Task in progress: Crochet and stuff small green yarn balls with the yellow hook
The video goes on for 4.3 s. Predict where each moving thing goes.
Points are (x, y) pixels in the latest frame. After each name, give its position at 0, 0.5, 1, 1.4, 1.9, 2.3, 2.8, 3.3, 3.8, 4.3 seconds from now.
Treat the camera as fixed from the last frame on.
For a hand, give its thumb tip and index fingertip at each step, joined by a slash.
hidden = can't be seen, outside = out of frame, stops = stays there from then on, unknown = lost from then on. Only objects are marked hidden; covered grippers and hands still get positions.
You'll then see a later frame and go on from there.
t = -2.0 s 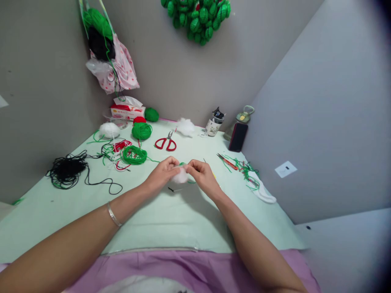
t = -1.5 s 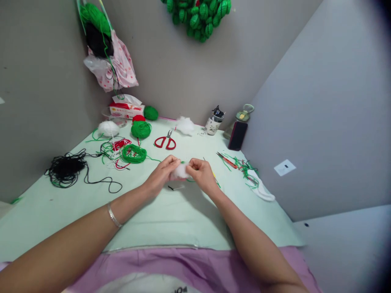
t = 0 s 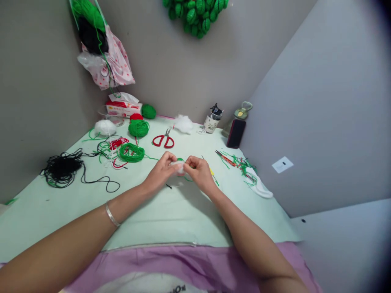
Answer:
white stuffing tuft: (179, 168) (173, 174) (177, 171) (175, 172) (176, 169) (178, 168) (178, 172) (179, 171) (171, 172) (174, 173)
right hand: (183, 167)/(187, 171) (177, 174)/(181, 176) (183, 168)/(187, 173) (180, 171)/(182, 174) (178, 169)/(183, 173) (183, 165)/(188, 170) (181, 165)/(183, 172) (179, 166)/(187, 172) (175, 172)/(179, 174) (178, 168)/(181, 175)

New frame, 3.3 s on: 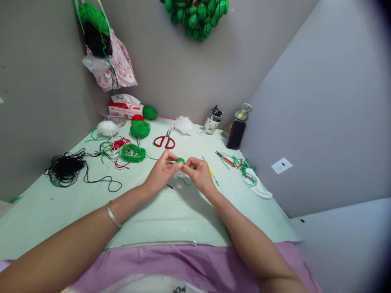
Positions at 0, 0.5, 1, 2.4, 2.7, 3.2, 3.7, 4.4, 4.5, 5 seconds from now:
white stuffing tuft: (180, 171) (172, 172) (175, 173) (177, 172) (175, 173) (175, 171) (179, 170) (180, 167) (182, 168) (177, 170)
left hand: (182, 164)/(176, 162) (177, 162)/(171, 162) (182, 164)/(172, 164) (182, 164)/(173, 164) (177, 159)/(177, 157) (178, 160)/(178, 160) (185, 165)/(181, 165) (181, 162)/(184, 158) (182, 164)/(182, 159) (177, 162)/(174, 159)
right hand: (180, 166)/(188, 172) (177, 172)/(180, 174) (180, 168)/(182, 175) (180, 166)/(184, 173) (175, 170)/(178, 176) (181, 169)/(183, 166) (182, 164)/(187, 172) (183, 159)/(189, 170) (183, 160)/(189, 171) (179, 166)/(182, 173)

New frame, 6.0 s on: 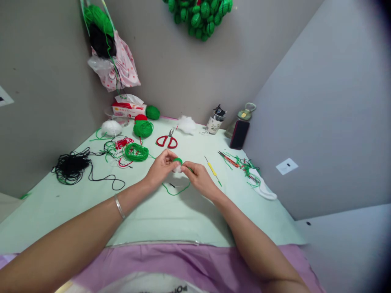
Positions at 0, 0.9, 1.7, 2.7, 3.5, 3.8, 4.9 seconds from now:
right hand: (180, 167)/(181, 176) (182, 167)/(185, 173) (184, 167)/(190, 173) (183, 166)/(187, 174) (180, 165)/(188, 173) (182, 169)/(182, 174) (210, 164)/(207, 158)

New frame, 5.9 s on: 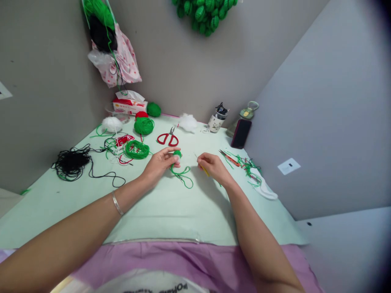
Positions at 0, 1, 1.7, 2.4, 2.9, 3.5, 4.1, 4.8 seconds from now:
small green crochet ball: (177, 155) (178, 158) (177, 157) (177, 157) (179, 158) (175, 157) (175, 156) (179, 162)
yellow crochet hook: (205, 171) (198, 175) (195, 180) (196, 178) (198, 174) (195, 180) (203, 172) (205, 177)
left hand: (182, 157)/(181, 150) (185, 160)/(181, 155) (178, 161)/(180, 156) (181, 158)/(180, 153) (184, 159)/(180, 155) (176, 161)/(180, 155) (180, 158)/(180, 155) (186, 158)/(185, 159)
right hand: (198, 161)/(197, 165) (186, 162)/(181, 166) (180, 165)/(177, 168) (183, 163)/(179, 166) (186, 162)/(183, 166) (180, 165)/(177, 169) (200, 162)/(197, 164) unknown

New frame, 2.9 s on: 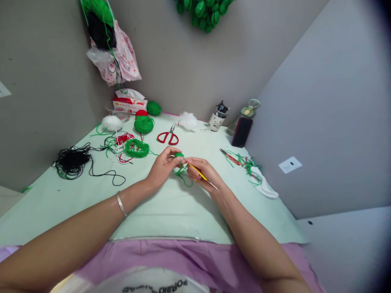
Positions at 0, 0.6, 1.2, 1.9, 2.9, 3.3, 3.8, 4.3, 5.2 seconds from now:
left hand: (183, 158)/(180, 154) (176, 160)/(180, 154) (180, 157)/(180, 154) (186, 157)/(185, 157) (181, 151)/(181, 149) (185, 156)/(182, 155) (189, 157)/(185, 156) (185, 160)/(180, 159) (185, 124)/(186, 121)
right hand: (186, 160)/(183, 164) (180, 164)/(177, 168) (200, 160)/(198, 163) unknown

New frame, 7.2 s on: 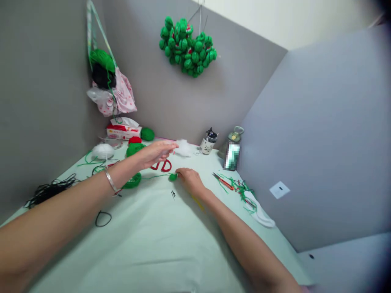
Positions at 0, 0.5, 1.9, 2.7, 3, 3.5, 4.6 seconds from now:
small green crochet ball: (173, 177) (169, 180) (173, 190) (174, 179) (171, 178) (162, 183) (166, 184)
white stuffing tuft: (166, 148) (161, 179) (166, 187) (168, 185) (166, 187) (166, 187) (167, 193)
left hand: (179, 147)/(179, 148) (170, 186)/(171, 178) (169, 186)/(169, 184) (172, 186)/(169, 176) (171, 187)/(174, 176) (166, 187)/(168, 182) (170, 187)/(169, 185)
right hand: (180, 176)/(174, 175) (176, 183)/(174, 183) (170, 191)/(173, 197) (173, 187)/(172, 192) (171, 189)/(170, 193) (168, 188)/(168, 200) (169, 192)/(170, 200)

